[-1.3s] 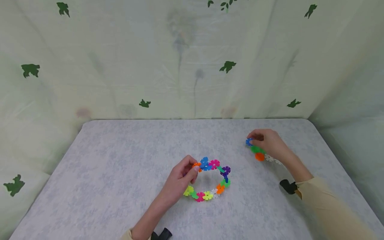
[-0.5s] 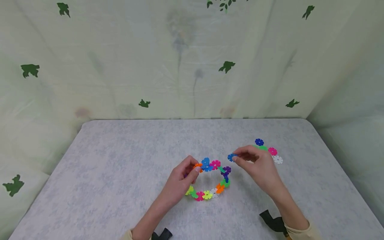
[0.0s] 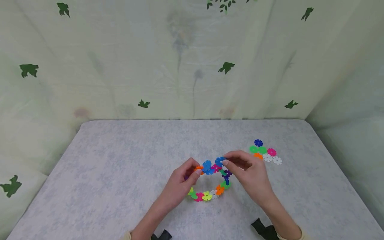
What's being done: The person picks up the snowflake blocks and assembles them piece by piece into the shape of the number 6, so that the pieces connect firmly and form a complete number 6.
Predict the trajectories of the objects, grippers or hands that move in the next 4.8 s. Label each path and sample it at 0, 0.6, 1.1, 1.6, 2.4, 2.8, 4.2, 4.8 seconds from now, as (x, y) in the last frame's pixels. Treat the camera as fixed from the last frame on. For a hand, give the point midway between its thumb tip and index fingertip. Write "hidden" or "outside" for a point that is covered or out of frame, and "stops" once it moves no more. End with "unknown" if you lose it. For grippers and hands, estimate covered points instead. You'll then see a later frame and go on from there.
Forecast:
light blue snowflake block: (220, 161) (214, 165) (210, 168) (213, 163) (206, 155) stops
orange snowflake block: (258, 156) (258, 156) (258, 156) (258, 156) (258, 156) (258, 156) (257, 161) (245, 157)
left hand: (197, 171) (198, 173) (197, 174) (196, 170) (192, 167) (193, 166) (191, 165) (194, 162)
right hand: (218, 160) (211, 164) (210, 168) (212, 161) (247, 140) (251, 150) (250, 162) (240, 156)

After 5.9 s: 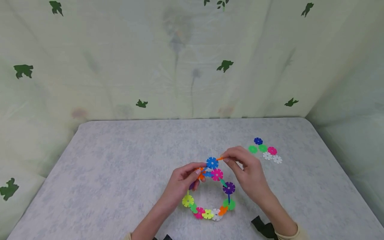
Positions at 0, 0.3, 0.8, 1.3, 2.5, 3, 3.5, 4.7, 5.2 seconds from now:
light blue snowflake block: (212, 163) (213, 164) (212, 163) (209, 162) (200, 160) (200, 160) (197, 163) (200, 170) (200, 170)
orange snowflake block: (221, 158) (220, 161) (218, 161) (215, 157) (206, 152) (205, 152) (202, 155) (205, 162) (205, 164)
green snowflake block: (253, 149) (253, 149) (253, 149) (253, 149) (253, 149) (252, 150) (251, 152) (210, 154) (208, 155)
left hand: (198, 168) (198, 169) (197, 168) (201, 168) (195, 165) (195, 165) (192, 164) (196, 169) (196, 170)
right hand: (217, 159) (216, 162) (215, 163) (214, 157) (248, 145) (247, 151) (246, 152) (206, 151) (205, 153)

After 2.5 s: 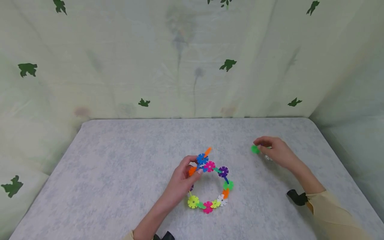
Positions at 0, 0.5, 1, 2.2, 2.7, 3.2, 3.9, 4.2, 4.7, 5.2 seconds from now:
multicolored snowflake block ring assembly: (209, 187) (209, 188) (207, 189) (209, 199) stops
light blue snowflake block: (202, 159) (202, 160) (200, 163) (202, 169) (202, 170) (202, 171) (200, 168) stops
orange snowflake block: (208, 152) (208, 152) (204, 155) (207, 162) (207, 163) (207, 164) (204, 160) stops
green snowflake block: (255, 149) (255, 150) (254, 152) (213, 154) (211, 155) (211, 156) (208, 154) stops
right hand: (251, 145) (249, 151) (249, 152) (208, 151) (207, 153) (206, 155) (232, 160) (252, 160) (270, 159) (264, 158)

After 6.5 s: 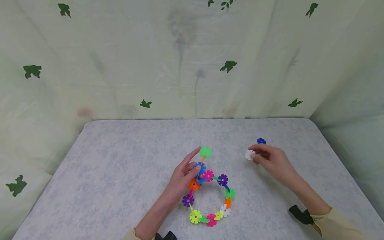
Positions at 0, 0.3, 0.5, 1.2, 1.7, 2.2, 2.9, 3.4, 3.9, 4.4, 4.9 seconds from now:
white snowflake block: (250, 155) (238, 153) (230, 152) (218, 150) (217, 153) stops
dark blue snowflake block: (261, 141) (261, 141) (261, 141) (261, 141) (261, 141) (261, 141) (261, 141) (261, 141) (261, 142) (262, 140) (244, 146)
right hand: (244, 154) (231, 153) (225, 153) (215, 152) (213, 155) (211, 154) (238, 145) (255, 137) (252, 141) (255, 140) (238, 145)

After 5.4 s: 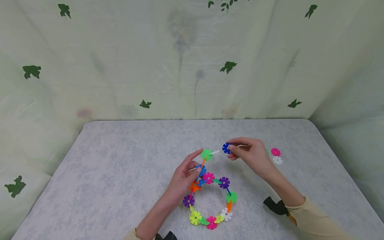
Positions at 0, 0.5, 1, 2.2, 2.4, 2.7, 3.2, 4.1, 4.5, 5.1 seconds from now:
orange snowflake block: (204, 162) (205, 163) (205, 161) (201, 160) (200, 160) (198, 161) stops
green snowflake block: (207, 155) (208, 155) (207, 153) (201, 148) (200, 149) (199, 149) (199, 150) (200, 154) stops
white snowflake block: (215, 153) (215, 154) (214, 150) (209, 146) (208, 147) stops
dark blue snowflake block: (227, 148) (223, 150) (221, 146) (217, 144) (216, 145) (213, 144) stops
green snowflake block: (265, 152) (265, 152) (265, 152) (265, 152) (265, 152) (265, 152) (265, 152) (267, 152) (251, 150) (220, 145)
left hand: (197, 160) (197, 160) (197, 158) (204, 145) stops
right hand: (222, 147) (218, 149) (216, 145) (214, 142) (217, 145) (234, 147) (259, 145) (259, 152) (246, 149) (216, 147)

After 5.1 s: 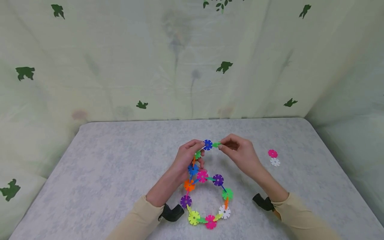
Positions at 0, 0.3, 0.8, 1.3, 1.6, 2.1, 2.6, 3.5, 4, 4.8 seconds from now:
white snowflake block: (275, 162) (275, 162) (275, 162) (275, 162) (275, 162) (275, 162) (275, 162) (275, 163) (276, 163) (235, 149)
right hand: (213, 147) (212, 147) (211, 148) (209, 149) (222, 150) (251, 153) (271, 157) (268, 163) (269, 163) (228, 148)

